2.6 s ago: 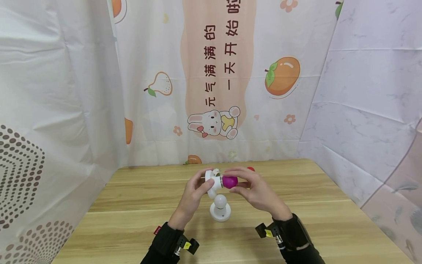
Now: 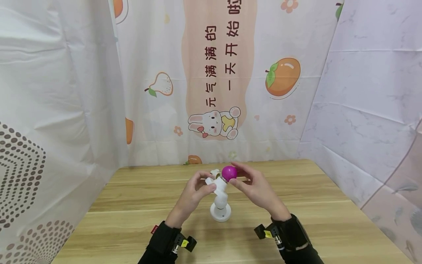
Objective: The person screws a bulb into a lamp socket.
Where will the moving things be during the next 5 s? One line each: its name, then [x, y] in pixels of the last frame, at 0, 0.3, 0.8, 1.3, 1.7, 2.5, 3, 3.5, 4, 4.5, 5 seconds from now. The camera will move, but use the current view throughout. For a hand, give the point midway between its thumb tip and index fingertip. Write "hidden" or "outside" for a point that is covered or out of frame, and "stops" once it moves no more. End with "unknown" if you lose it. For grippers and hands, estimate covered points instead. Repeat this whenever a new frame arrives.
magenta light bulb: [229, 174] [223, 166] [220, 166] [219, 167] [218, 168] [203, 174] [191, 181] [189, 191] [188, 200] [188, 204] [187, 205]
white lamp socket with round base: [218, 186] [217, 181] [218, 183] [219, 183] [216, 184] [203, 187] [194, 193] [189, 202] [188, 211] [188, 215] [187, 215]
left hand: [217, 182] [214, 179] [217, 184] [219, 184] [217, 185] [206, 187] [198, 193] [193, 203] [194, 214] [192, 220] [191, 217]
right hand: [233, 173] [228, 183] [227, 186] [227, 187] [224, 188] [209, 190] [199, 196] [195, 209] [197, 221] stops

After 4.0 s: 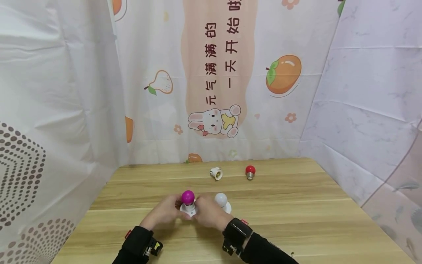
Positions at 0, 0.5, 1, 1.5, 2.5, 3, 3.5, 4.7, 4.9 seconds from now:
small white socket adapter: [216, 173] [216, 173] [216, 173] [216, 173] [216, 173] [216, 173] [212, 172] [219, 180] [220, 181]
right hand: [197, 219] [195, 223] [197, 222] [196, 218] [213, 168] [219, 164] [217, 172] [225, 186] [225, 185]

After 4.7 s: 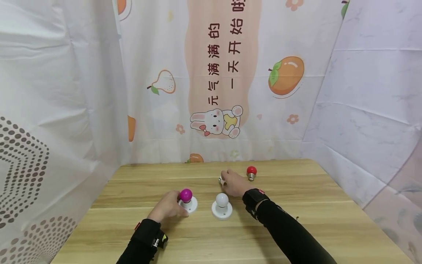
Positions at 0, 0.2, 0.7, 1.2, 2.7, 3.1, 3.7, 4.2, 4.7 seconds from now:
small white socket adapter: [221, 180] [222, 181] [223, 187] [227, 188] [226, 189] [224, 190] [219, 193] stops
left hand: [190, 209] [189, 209] [190, 209] [189, 208] [194, 194] [213, 194] [226, 198] [230, 197] [230, 197]

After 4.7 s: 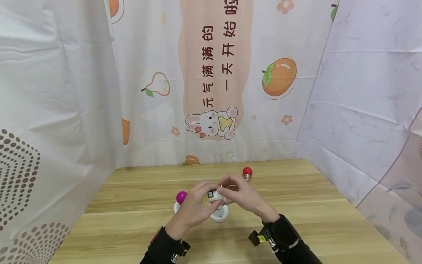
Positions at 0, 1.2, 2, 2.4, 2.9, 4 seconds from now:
red light bulb: [247, 174] [247, 174] [245, 171] [245, 173] [247, 175] [256, 197]
right hand: [222, 190] [239, 160] [246, 169] [248, 175] [251, 178] [253, 192]

